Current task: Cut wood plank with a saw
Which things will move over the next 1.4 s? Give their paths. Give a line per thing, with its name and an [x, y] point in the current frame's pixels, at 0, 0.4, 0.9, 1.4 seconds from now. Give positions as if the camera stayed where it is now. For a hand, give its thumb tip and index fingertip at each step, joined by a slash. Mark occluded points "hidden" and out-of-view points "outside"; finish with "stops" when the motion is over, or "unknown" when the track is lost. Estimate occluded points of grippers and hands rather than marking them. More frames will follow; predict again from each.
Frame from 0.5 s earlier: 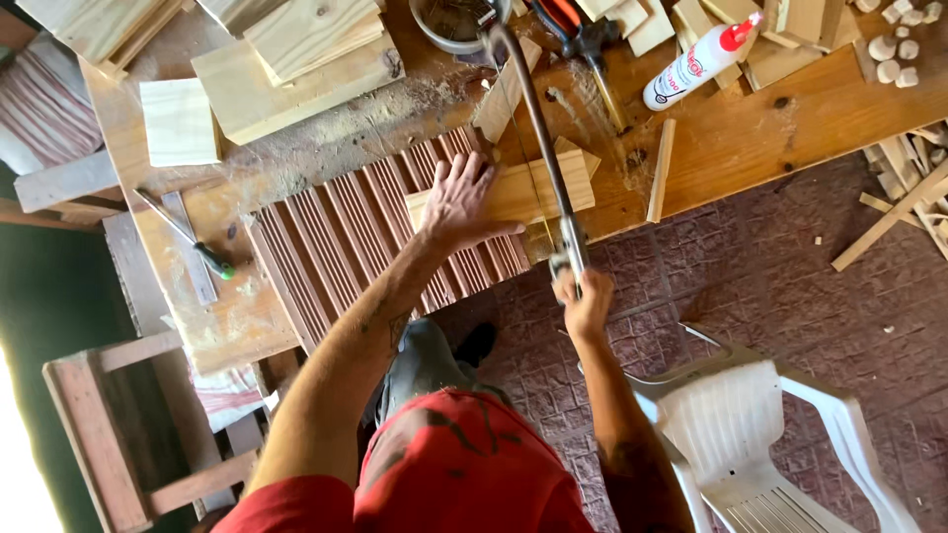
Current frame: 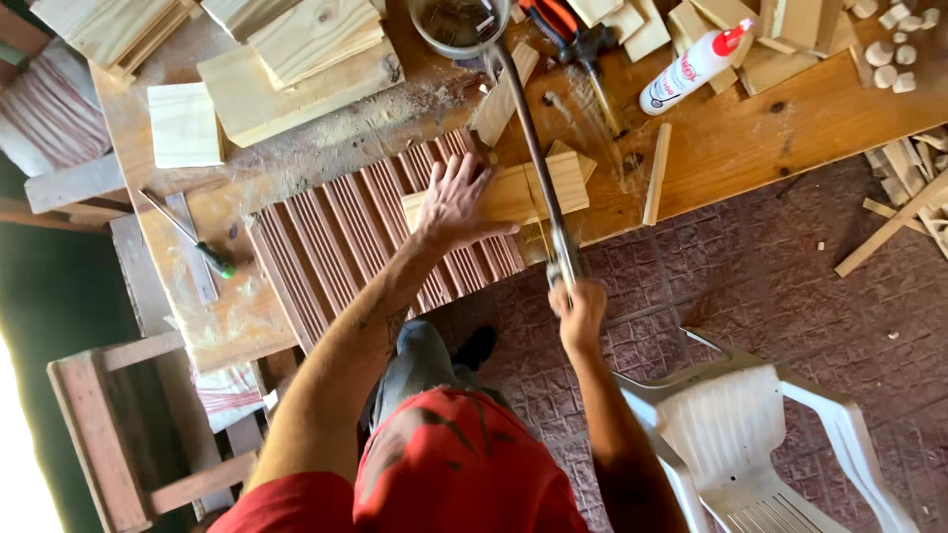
metal hacksaw: [539, 166] [531, 148] [634, 234] [710, 242]
short light wood plank: [496, 197] [491, 185] [467, 198] [388, 194]
left hand: [513, 232]/[497, 167] [513, 237]/[498, 169] [508, 229]/[494, 163] [432, 214]/[411, 153]
right hand: [580, 283]/[570, 315] [566, 263]/[558, 288] [656, 367]/[637, 387] [689, 312]/[678, 339]

